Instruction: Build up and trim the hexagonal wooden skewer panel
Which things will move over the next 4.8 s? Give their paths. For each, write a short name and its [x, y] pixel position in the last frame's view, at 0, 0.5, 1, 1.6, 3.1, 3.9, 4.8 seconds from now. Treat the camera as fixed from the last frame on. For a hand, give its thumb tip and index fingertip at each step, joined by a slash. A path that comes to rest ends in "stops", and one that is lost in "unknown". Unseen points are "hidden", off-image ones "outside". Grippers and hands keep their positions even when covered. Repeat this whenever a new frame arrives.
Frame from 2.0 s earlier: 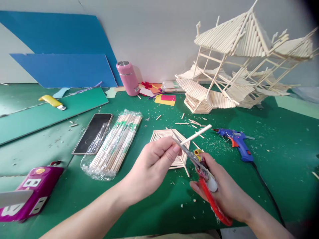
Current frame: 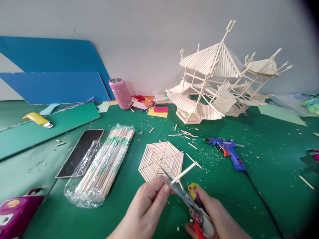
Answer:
scissors with red and yellow handles: hidden [197, 215] [199, 215] [204, 211] [212, 167] stops
wooden skewer piece: [173, 182] [173, 193] [173, 189] [189, 223] [164, 184] stops
left hand: [173, 185]/[175, 201] [169, 197]/[171, 217] [173, 194]/[176, 207] [180, 207]/[180, 234] [155, 185]/[158, 171] [154, 189]/[156, 184] [155, 192]/[158, 182]

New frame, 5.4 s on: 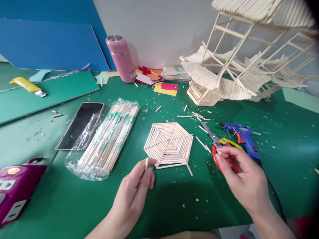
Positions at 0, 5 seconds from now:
left hand: [150, 171]/[156, 167] [158, 167]/[161, 165]

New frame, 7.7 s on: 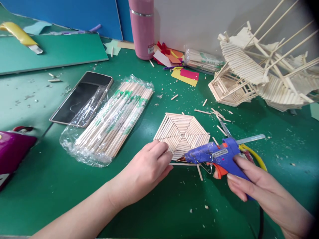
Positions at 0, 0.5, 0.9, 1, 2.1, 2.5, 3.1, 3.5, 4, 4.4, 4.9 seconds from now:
blue hot glue gun: [223, 156] [229, 157] [231, 157] [228, 157] hidden hidden hidden [245, 142] [240, 137] [235, 165] [210, 171]
short wooden skewer offcut: [200, 173] [200, 173] [200, 173] [200, 173] [213, 161] [217, 157] [203, 148] stops
left hand: [170, 163]/[173, 162] [170, 164]/[173, 162] [171, 164]/[173, 162] [170, 164]/[173, 162] [214, 190]/[209, 185] [226, 196]/[223, 181] [222, 197]/[221, 186] [180, 163]/[184, 154] [171, 162]/[181, 155] [163, 163]/[171, 150] [162, 164]/[169, 153]
right hand: [230, 174]/[225, 176] [235, 178]/[228, 172] [238, 177]/[230, 170] [235, 177]/[227, 169] unknown

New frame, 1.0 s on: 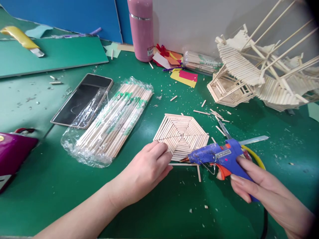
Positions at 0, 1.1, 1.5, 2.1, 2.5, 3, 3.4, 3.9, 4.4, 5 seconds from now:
blue hot glue gun: [227, 157] hidden hidden hidden [243, 142] [238, 137] [233, 165] [208, 171] [208, 166] [211, 166]
short wooden skewer offcut: [199, 173] [212, 161] [216, 157] [202, 148] stops
left hand: [170, 165]/[173, 163] [213, 190]/[209, 185] [225, 195]/[222, 181] [221, 197]/[219, 186] [180, 163]/[183, 154] [170, 162]/[180, 155] [163, 163]/[170, 150] [162, 164]/[168, 154] stops

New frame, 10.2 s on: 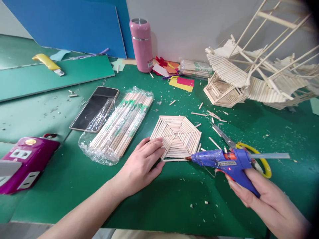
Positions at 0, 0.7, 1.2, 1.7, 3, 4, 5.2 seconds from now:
wooden skewer piece: hidden hidden [179, 168] [182, 168] [180, 176] [168, 159] [175, 157]
left hand: [162, 161]/[169, 152] [160, 160]/[168, 150] [168, 181]/[183, 161] [167, 184]/[185, 164] [173, 176]/[168, 192] [161, 160]/[163, 153] [161, 162]/[169, 159]

